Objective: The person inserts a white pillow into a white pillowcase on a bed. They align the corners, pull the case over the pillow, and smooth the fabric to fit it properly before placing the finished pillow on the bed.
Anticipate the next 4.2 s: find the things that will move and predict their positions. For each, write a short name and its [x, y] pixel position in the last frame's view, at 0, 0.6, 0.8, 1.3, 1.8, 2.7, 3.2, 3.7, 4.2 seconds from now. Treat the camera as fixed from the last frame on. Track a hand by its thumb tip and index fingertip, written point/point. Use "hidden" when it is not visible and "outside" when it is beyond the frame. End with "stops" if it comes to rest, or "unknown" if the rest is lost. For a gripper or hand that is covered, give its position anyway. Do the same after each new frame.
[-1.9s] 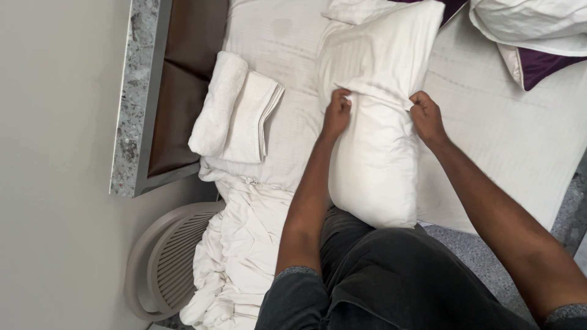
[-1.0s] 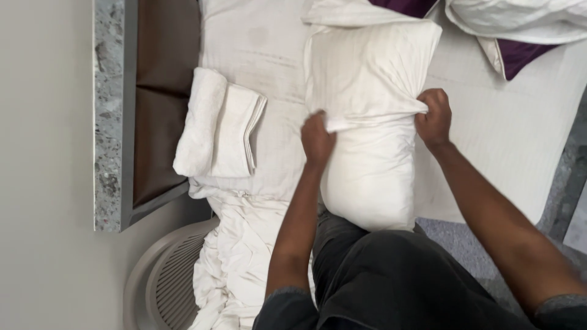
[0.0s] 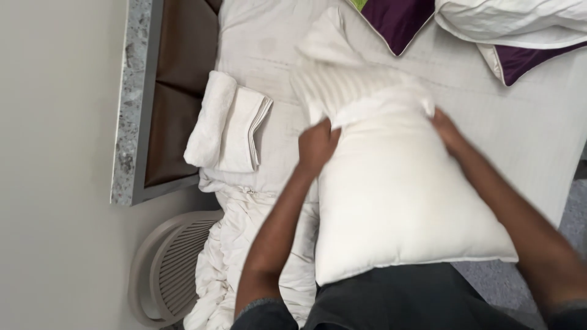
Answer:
white pillow: [394, 197] [386, 193] [389, 196] [398, 214] [397, 214] [393, 202] [394, 207] [385, 207] [383, 207]
white striped pillowcase: [353, 78] [353, 93] [354, 96] [368, 112] [369, 120] [364, 105] [349, 91] [344, 109] [340, 108]
left hand: [339, 129]/[331, 132] [312, 144]/[306, 141] [309, 144]/[309, 143] [332, 165]/[331, 165] [338, 182]/[331, 181] [322, 157]/[327, 150] [315, 171]/[316, 166] [321, 170]/[305, 168] [309, 178]/[308, 167]
right hand: [417, 115]/[414, 106] [425, 136]/[423, 138] [419, 139]/[423, 134] [440, 128]/[435, 125] [425, 149]/[435, 143] [424, 131]/[414, 126] [428, 126]/[430, 122] [407, 142]/[412, 133] [405, 140]/[402, 132]

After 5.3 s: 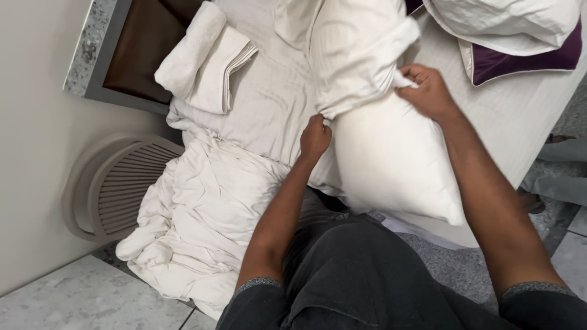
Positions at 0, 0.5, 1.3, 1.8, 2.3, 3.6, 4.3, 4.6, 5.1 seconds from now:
white pillow: [396, 154] [379, 167] [373, 173] [358, 151] [346, 150] [313, 167] [339, 143] [337, 174] [355, 191]
white striped pillowcase: [356, 50] [343, 54] [334, 61] [310, 68] [302, 70] [343, 84] [334, 51] [335, 83] [343, 95]
left hand: [330, 128]/[326, 119] [358, 110]/[356, 94] [356, 128]/[357, 119] [330, 121]/[317, 113] [308, 129]/[288, 120] [275, 137]/[272, 138] [283, 102]/[290, 101] [281, 145]/[282, 139] [287, 182]/[286, 178]
right hand: [394, 92]/[391, 78] [359, 137]/[378, 100] [355, 130]/[361, 111] [371, 112]/[390, 93] [372, 128]/[374, 129] [365, 138]/[364, 139] [386, 73]/[390, 66] [384, 126]/[384, 114] [396, 145]/[395, 132]

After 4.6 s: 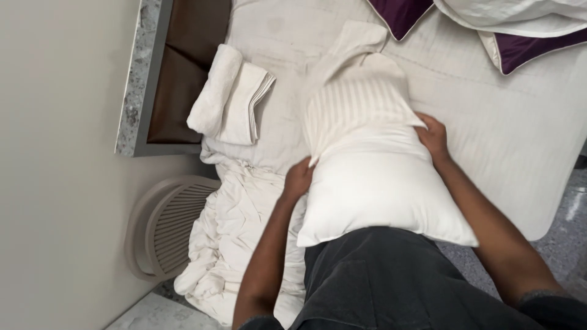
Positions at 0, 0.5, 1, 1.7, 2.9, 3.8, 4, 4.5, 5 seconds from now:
white pillow: [374, 182] [396, 197] [408, 199] [419, 200] [419, 170] [442, 142] [442, 145] [438, 156] [426, 156]
white striped pillowcase: [356, 92] [368, 103] [371, 110] [389, 103] [353, 95] [352, 93] [352, 92] [349, 102] [328, 100]
left hand: [314, 164]/[313, 157] [325, 199]/[325, 195] [342, 172]/[341, 167] [349, 178]/[350, 162] [350, 181]/[347, 167] [390, 155]/[388, 150] [392, 157]/[391, 155] [390, 179]/[391, 171] [395, 120]/[393, 100]
right hand: [415, 124]/[413, 111] [433, 142]/[429, 130] [430, 141]/[422, 134] [451, 134]/[446, 129] [435, 148]/[439, 110] [392, 154]/[402, 141] [394, 153]/[396, 149] [405, 175]/[405, 162] [450, 150]/[448, 156]

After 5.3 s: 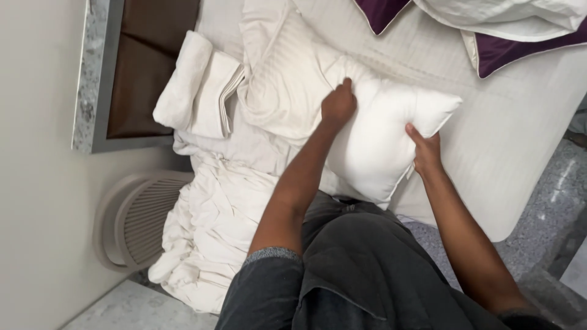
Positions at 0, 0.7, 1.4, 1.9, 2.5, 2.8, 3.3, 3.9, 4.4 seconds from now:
white pillow: [385, 133] [420, 127] [401, 161] [407, 141] [396, 176] [406, 182] [387, 161] [388, 171] [386, 183]
white striped pillowcase: [292, 78] [319, 87] [331, 86] [334, 70] [343, 80] [355, 83] [366, 69] [367, 72] [341, 91]
left hand: [350, 97]/[349, 86] [396, 106]/[398, 91] [336, 152]/[329, 157] [364, 122]/[358, 134] [407, 124]/[398, 132] [421, 140]/[418, 139] [357, 128]/[356, 116] [384, 127]/[378, 127] [364, 158]/[367, 147]
right hand: [405, 128]/[416, 114] [434, 112]/[444, 100] [416, 172]/[409, 174] [444, 149]/[433, 151] [390, 156]/[400, 131] [405, 134]/[406, 135] [406, 147]/[417, 125] [383, 128]/[392, 119] [382, 109]/[383, 94]

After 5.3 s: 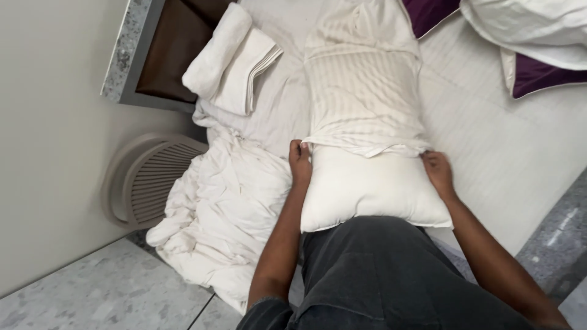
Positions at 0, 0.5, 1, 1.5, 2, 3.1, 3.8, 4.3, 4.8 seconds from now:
white pillow: [369, 183] [379, 191] [379, 192] [366, 194] [354, 121] [365, 166] [392, 168] [379, 193] [379, 139]
white striped pillowcase: [364, 87] [364, 101] [366, 103] [341, 81] [317, 87] [364, 76] [370, 82] [370, 89] [372, 98]
left hand: [305, 143]/[307, 148] [325, 169]/[317, 177] [317, 173]/[320, 176] [362, 129]/[365, 144] [375, 145]/[363, 157] [323, 135]/[317, 126] [371, 129]/[374, 136] [399, 143]/[395, 145] [405, 177]/[406, 165]
right hand: [422, 158]/[425, 154] [441, 149]/[437, 139] [434, 156]/[437, 146] [362, 215]/[380, 152] [363, 166]/[378, 146] [399, 153]/[405, 146] [331, 211]/[354, 174] [382, 169]/[392, 159] [367, 159]/[376, 150]

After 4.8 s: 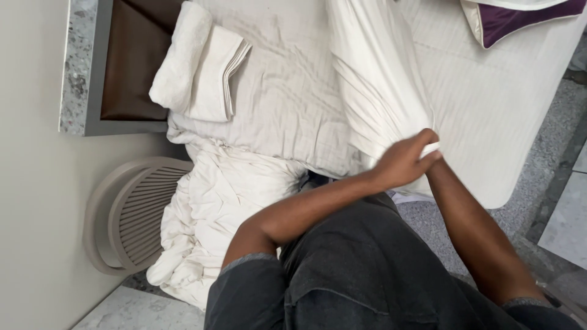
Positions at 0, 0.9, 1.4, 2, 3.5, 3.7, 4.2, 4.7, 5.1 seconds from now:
white pillow: [393, 115] [338, 174] [356, 167] [372, 187] [398, 141] [400, 145] [411, 119] [428, 111] [450, 109]
white striped pillowcase: [378, 73] [331, 81] [347, 71] [351, 106] [319, 80] [327, 75] [331, 72] [350, 84] [386, 60]
left hand: [434, 150]/[432, 137] [297, 154]/[282, 155] [288, 145]/[289, 151] [288, 203]/[289, 203] [363, 155]/[345, 148] [377, 151]/[360, 126] [399, 112]/[400, 93] [380, 152]/[387, 131] [378, 146]/[377, 134]
right hand: [379, 137]/[385, 126] [370, 148]/[391, 134] [414, 128]/[405, 127] [435, 175]/[426, 175] [376, 166]/[381, 144] [401, 148]/[416, 149] [404, 117]/[405, 106] [407, 113]/[401, 106] [461, 116]/[444, 101]

